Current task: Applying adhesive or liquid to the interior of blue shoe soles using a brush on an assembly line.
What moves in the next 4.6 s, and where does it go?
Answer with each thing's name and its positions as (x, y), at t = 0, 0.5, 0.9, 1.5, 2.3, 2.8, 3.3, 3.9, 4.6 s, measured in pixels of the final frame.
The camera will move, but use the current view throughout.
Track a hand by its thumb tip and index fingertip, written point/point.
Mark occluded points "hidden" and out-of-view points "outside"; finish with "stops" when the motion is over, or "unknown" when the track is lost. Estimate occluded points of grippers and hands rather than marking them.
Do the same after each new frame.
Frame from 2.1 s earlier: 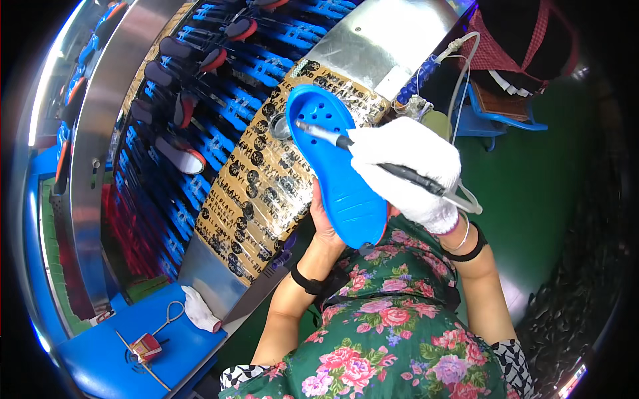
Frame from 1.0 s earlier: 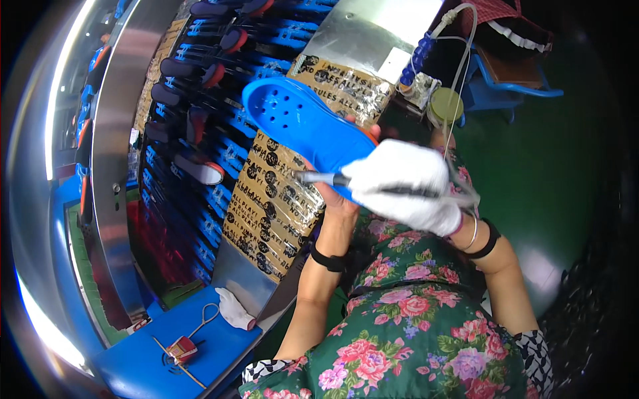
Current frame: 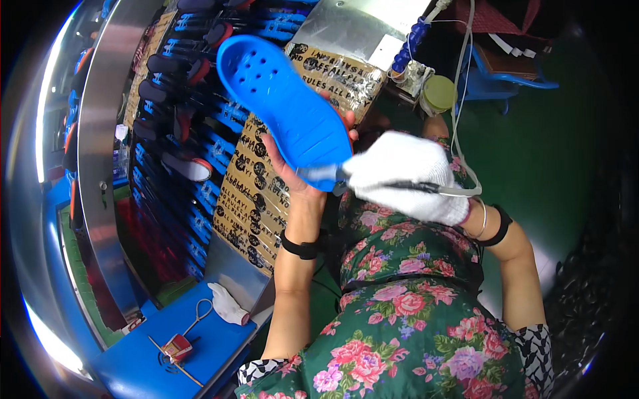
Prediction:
glue brush with hose: (342, 174) (340, 216) (340, 218) (344, 175) (397, 92) (369, 113) (360, 117) (380, 98) (385, 87)
blue shoe sole with orange edge: (288, 112) (299, 103) (320, 100) (318, 102) (86, 52) (89, 34) (96, 29) (103, 24) (103, 24)
left hand: (254, 136)/(316, 93) (256, 127)/(329, 94) (268, 121)/(331, 90) (273, 115)/(332, 98) (48, 139)/(93, 16) (95, 24)/(77, 48) unknown
right hand: (364, 191)/(356, 179) (364, 228)/(354, 221) (364, 238)/(346, 235) (366, 182)/(355, 167) (421, 99)/(410, 84) (385, 117)/(376, 105) (375, 117)/(366, 107) (393, 99)/(388, 91) (400, 87)/(394, 77)

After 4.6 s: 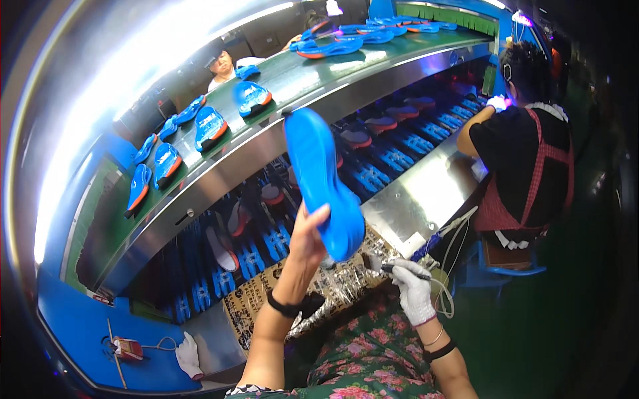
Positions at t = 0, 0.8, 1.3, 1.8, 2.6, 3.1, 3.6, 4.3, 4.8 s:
glue brush with hose: (388, 267) (371, 268) (356, 280) (371, 267) (359, 299) (368, 298) (359, 322) (355, 330) (390, 291)
blue shoe sole with orange edge: (321, 183) (365, 285) (360, 270) (353, 283) (348, 270) (339, 270) (340, 270) (362, 278) (346, 253)
left hand: (327, 207)/(324, 185) (324, 275)/(362, 258) (320, 282)/(363, 266) (317, 274)/(357, 262) (310, 267)/(364, 278) (295, 265)/(349, 263) (295, 259)/(345, 254) (325, 246)/(379, 266) (333, 248)/(349, 238)
right hand: (397, 270)/(396, 262) (381, 279)/(383, 269) (365, 298)/(360, 285) (379, 289)/(379, 280) (367, 313)/(364, 308) (374, 314)/(375, 306) (369, 333)/(368, 326) (365, 340)/(361, 334) (401, 295)/(398, 285)

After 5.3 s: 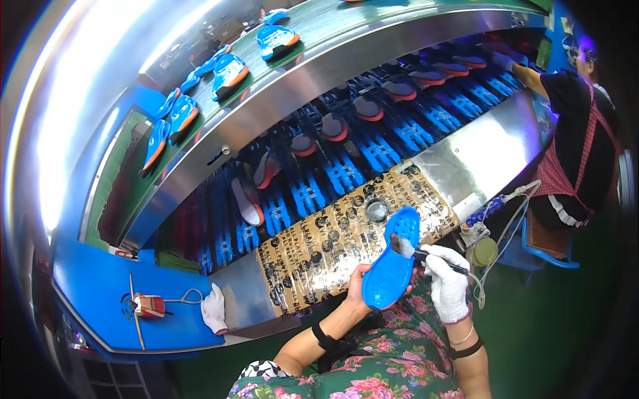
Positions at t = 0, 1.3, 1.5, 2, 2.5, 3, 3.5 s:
glue brush with hose: (420, 254) (398, 257) (416, 247) (406, 271) (403, 278) (404, 278) (400, 288)
blue shoe sole with orange edge: (392, 259) (387, 235) (377, 234) (365, 216) (363, 214) (380, 208) (408, 219)
left hand: (367, 264)/(404, 254) (385, 249)/(418, 241) (381, 246)/(416, 232) (369, 229)/(415, 217) (361, 225)/(410, 213) (367, 217)/(415, 215) (389, 221)/(431, 228)
right hand: (432, 260)/(431, 248) (408, 277)/(411, 261) (416, 278)/(419, 265) (417, 284)/(419, 273) (408, 295)/(410, 287) (407, 299)/(410, 290) (402, 311)/(398, 302)

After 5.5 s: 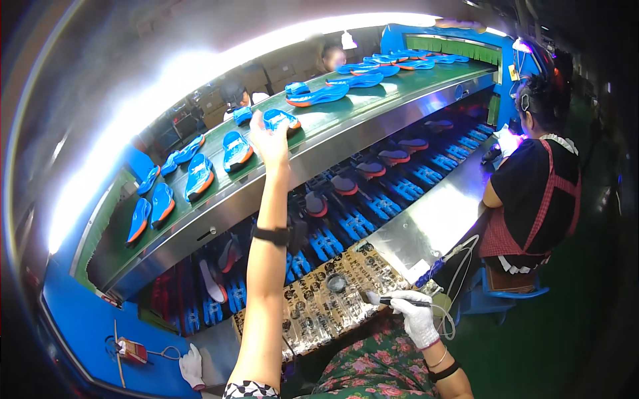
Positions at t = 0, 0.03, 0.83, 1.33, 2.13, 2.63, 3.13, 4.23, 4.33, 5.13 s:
glue brush with hose: (386, 299) (386, 300) (384, 299) (387, 291) (370, 295) (379, 278) (360, 286) (355, 298) (346, 314) (360, 315)
blue shoe sole with orange edge: (318, 96) (318, 96) (318, 96) (317, 104) (310, 94) (313, 272) (360, 310) (340, 311) (341, 301) (326, 294)
left hand: (290, 119)/(266, 112) (290, 117)/(252, 105) (330, 111)/(316, 82) (353, 103)/(343, 88) (293, 90)/(298, 91) (312, 273)/(325, 262) (326, 294)/(358, 284) (312, 295)/(345, 289) (310, 296)/(356, 292) (306, 284)/(350, 291)
right hand: (396, 302)/(394, 294) (395, 302)/(392, 295) (392, 301)/(390, 295) (393, 295)/(392, 290) (376, 298)/(374, 292) (387, 281)/(385, 275) (369, 295)/(370, 284) (359, 318)/(354, 309) (355, 331)/(348, 322) (365, 331)/(364, 324)

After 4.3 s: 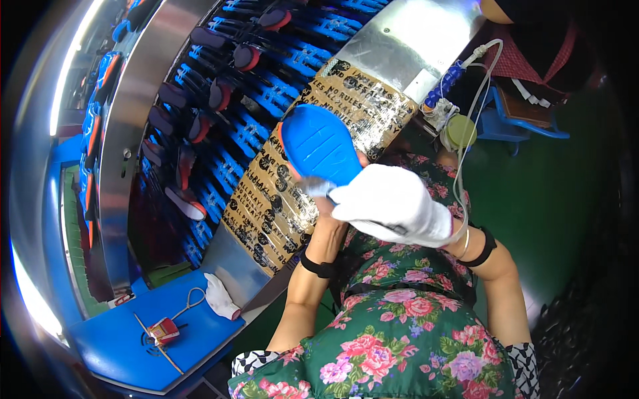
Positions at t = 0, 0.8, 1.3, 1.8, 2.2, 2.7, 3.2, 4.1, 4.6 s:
glue brush with hose: (334, 194) (356, 188) (358, 217) (359, 219) (362, 219) (390, 155) (383, 155) (378, 138) (372, 181)
blue shoe sole with orange edge: (329, 160) (308, 159) (310, 155) (319, 155) (340, 154) (336, 153) (369, 163) (358, 166) (354, 144)
left hand: (283, 174)/(343, 144) (269, 163)/(333, 146) (271, 155)/(326, 139) (271, 134)/(341, 132) (290, 120)/(360, 124) (285, 168)/(316, 139) (333, 177)/(388, 156) (338, 175)/(372, 152) (326, 158)/(378, 127)
right hand: (357, 215)/(342, 208) (373, 210)/(367, 203) (372, 231)/(369, 224) (373, 241)/(367, 234) (379, 229)/(375, 225) (407, 156)/(400, 144) (400, 170)/(397, 150) (400, 177)/(391, 159) (394, 204)/(388, 193)

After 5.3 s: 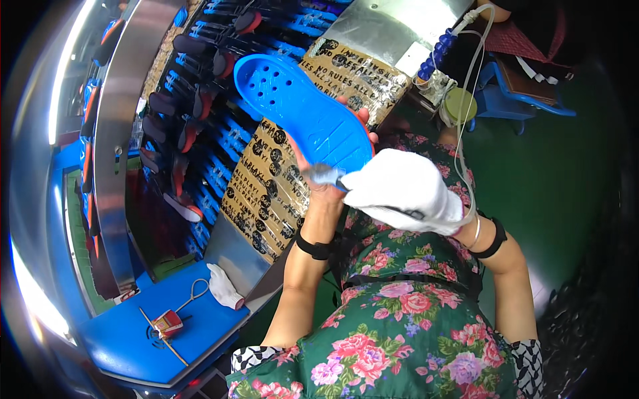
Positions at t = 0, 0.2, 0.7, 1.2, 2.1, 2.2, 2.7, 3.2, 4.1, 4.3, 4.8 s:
glue brush with hose: (342, 181) (351, 169) (349, 190) (354, 186) (347, 143) (361, 147) (372, 114) (365, 126) (374, 114) (388, 102) (396, 104)
blue shoe sole with orange edge: (305, 118) (302, 117) (312, 109) (338, 110) (328, 104) (302, 94) outside outside stops
left hand: (277, 135)/(339, 101) (277, 129)/(343, 101) (272, 128)/(343, 99) (292, 130)/(357, 105) (292, 114)/(344, 97) (259, 117)/(323, 85) (88, 32)/outside unknown
right hand: (366, 202)/(353, 195) (370, 196)/(357, 191) (371, 202)/(364, 195) (373, 207)/(362, 203) (371, 158)/(360, 148) (387, 156)/(380, 140) (392, 117)/(382, 103) (380, 125)/(370, 115) (387, 114)/(381, 105) (401, 104)/(397, 99) (405, 102)/(399, 93)

